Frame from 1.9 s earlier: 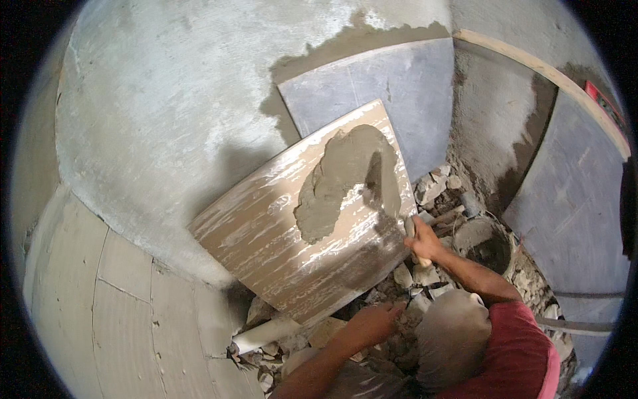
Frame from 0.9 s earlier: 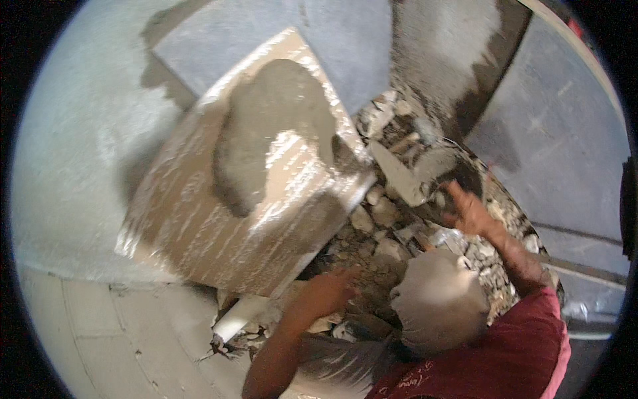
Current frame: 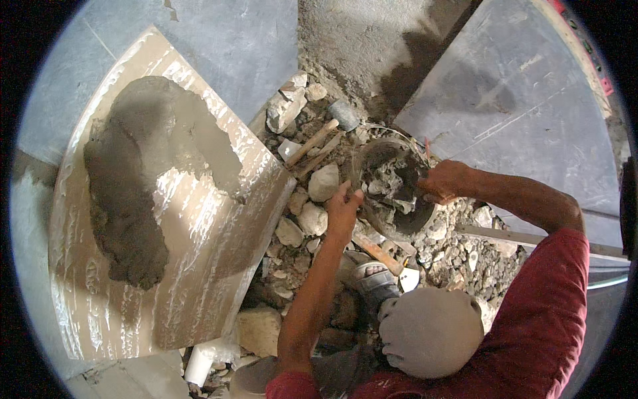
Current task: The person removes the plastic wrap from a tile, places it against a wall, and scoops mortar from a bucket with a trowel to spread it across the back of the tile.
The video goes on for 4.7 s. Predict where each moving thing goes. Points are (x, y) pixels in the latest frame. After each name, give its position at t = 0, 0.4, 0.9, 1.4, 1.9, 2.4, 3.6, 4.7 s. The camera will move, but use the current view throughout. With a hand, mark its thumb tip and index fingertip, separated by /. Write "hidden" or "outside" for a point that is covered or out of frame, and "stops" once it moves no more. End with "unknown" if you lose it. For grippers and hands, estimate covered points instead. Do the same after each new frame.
steel trowel with wooden handle: (401, 186) (414, 223) (409, 205) (286, 204) (253, 204) (282, 211) (230, 261) (397, 170)
small round mortar bucket: (392, 190) (404, 200) (385, 192) (390, 199) (390, 199) (390, 199) (390, 199) (391, 193)
left hand: (361, 191)/(355, 181) (379, 207)/(366, 194) (356, 196)/(350, 185) (327, 306)/(331, 289) (306, 364)/(294, 335) (299, 358)/(287, 330) (305, 351)/(294, 323) (356, 188)/(353, 181)
right hand: (429, 199)/(427, 184) (433, 234)/(433, 227) (439, 238)/(430, 235) (316, 251)/(319, 224) (239, 246)/(253, 224) (282, 260)/(282, 230) (267, 280)/(264, 265) (439, 176)/(435, 167)

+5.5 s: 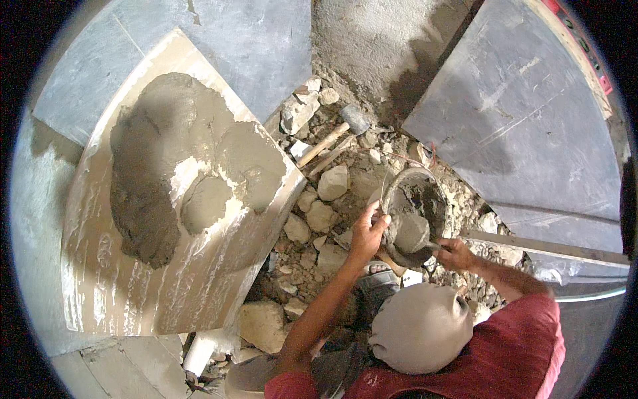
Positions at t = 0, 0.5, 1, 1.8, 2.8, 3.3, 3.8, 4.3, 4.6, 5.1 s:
steel trowel with wooden handle: (414, 235) (366, 219) (305, 226) (296, 229) (430, 229) (413, 199) (431, 227) (417, 250) (414, 246) (451, 192)
small round mortar bucket: (414, 213) (385, 223) (374, 237) (374, 237) (383, 219) (405, 222) (410, 226) (408, 223) (413, 217) (395, 214)
left hand: (387, 216)/(380, 202) (334, 207)/(336, 199) (336, 258)/(344, 253) (362, 251)/(362, 246) (364, 234)/(354, 221) (383, 232)/(377, 213) (394, 239)/(387, 218) (397, 245)/(394, 225) (394, 235)/(391, 217) (356, 218)/(351, 207)
right hand: (438, 253)/(436, 251) (399, 261)/(392, 241) (318, 255)/(318, 245) (299, 258)/(304, 252) (454, 257)/(451, 228) (440, 213)/(438, 202) (467, 230)/(458, 220) (430, 272)/(428, 255) (421, 273)/(420, 265) (447, 242)/(447, 227)

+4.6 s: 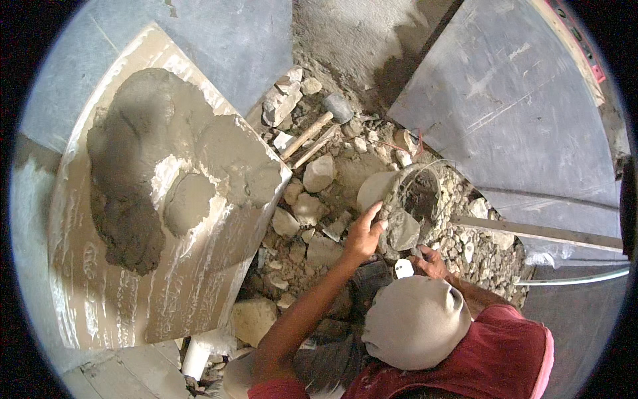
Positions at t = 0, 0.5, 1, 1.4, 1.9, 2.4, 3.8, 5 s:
steel trowel with wooden handle: (405, 233) (441, 178) (303, 203) (255, 185) (232, 169) (199, 197) (236, 99) (418, 216)
small round mortar bucket: (404, 204) (385, 203) (370, 215) stops
left hand: (384, 223)/(380, 206) (344, 208)/(338, 197) (338, 220)/(325, 213) (332, 309)/(327, 292) (336, 338)/(331, 327) (339, 331)/(336, 314) (307, 303)/(300, 284) (381, 185)/(366, 162)
right hand: (413, 261)/(412, 253) (439, 229)/(439, 213) (347, 207)/(334, 192) (299, 201)/(286, 188) (265, 153)/(255, 139) (229, 186)/(221, 170) (300, 77)/(295, 51) (450, 256)/(445, 241)

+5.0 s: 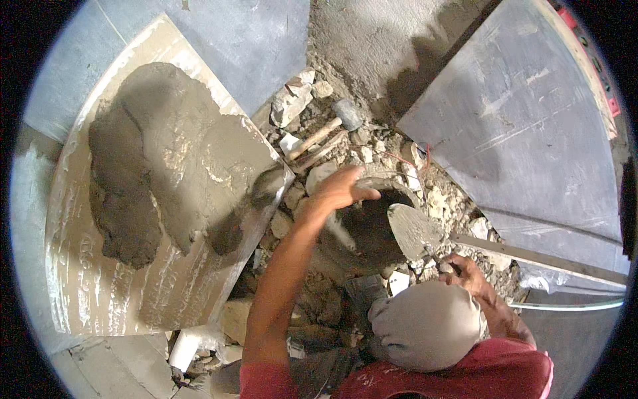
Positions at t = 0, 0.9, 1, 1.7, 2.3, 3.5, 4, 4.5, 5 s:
steel trowel with wooden handle: (419, 235) (346, 237) (337, 243) (229, 364) (255, 347) (249, 278) (214, 311) (285, 332) (264, 355)
small round mortar bucket: (369, 225) (281, 289) (277, 295) (225, 386) (219, 374) (211, 367) (216, 367) stops
left hand: (385, 201)/(372, 175) (254, 260)/(259, 268) (243, 271)/(249, 277) outside/(221, 390) (207, 393)/(213, 380) (205, 386)/(212, 374) (209, 382)/(217, 371) (215, 384)/(218, 372) (216, 391)/(218, 381)
right hand: (446, 278)/(442, 262) (387, 252)/(382, 241) (380, 256)/(374, 243) (243, 350)/(237, 336) (264, 328)/(265, 319) (268, 251)/(249, 252) (229, 287)/(221, 290) (307, 320)/(288, 314) (293, 343)/(276, 333)

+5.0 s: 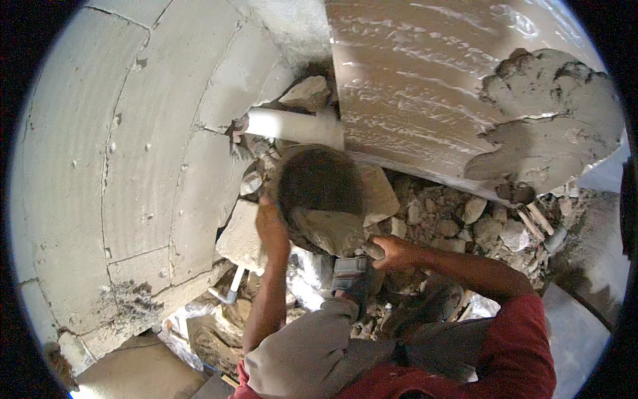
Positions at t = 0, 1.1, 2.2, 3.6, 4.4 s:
steel trowel with wooden handle: (337, 233) (530, 26) (542, 3) outside hidden
right hand: (375, 266)/(369, 238) (546, 53)/(546, 32) unknown

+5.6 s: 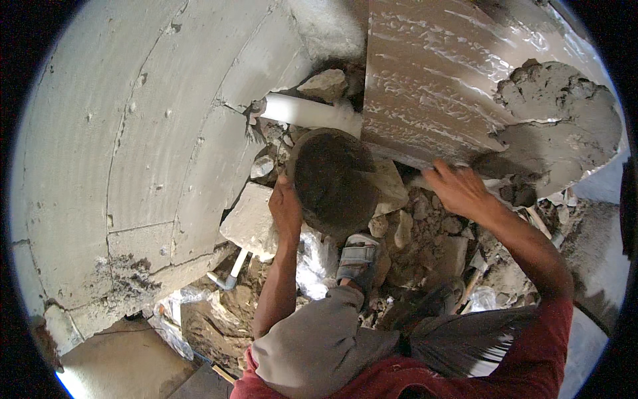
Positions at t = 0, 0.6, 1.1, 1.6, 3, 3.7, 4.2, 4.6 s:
steel trowel with wooden handle: (394, 170) (356, 203) (341, 216) (553, 141) (609, 116) hidden (619, 178) (533, 197)
small round mortar bucket: (332, 182) (339, 194) (332, 191) (334, 180) (334, 177) (334, 178) (332, 177) (324, 179)
left hand: (283, 176)/(292, 183) (300, 195)/(298, 185) (293, 195)/(289, 191) (287, 169)/(294, 164) (288, 160)/(294, 159) (284, 162)/(296, 156) (303, 168)/(299, 154) (295, 171)/(287, 164)
right hand: (444, 190)/(432, 175) (390, 208)/(380, 196) (384, 235)/(378, 216) (561, 195)/(573, 170) unknown

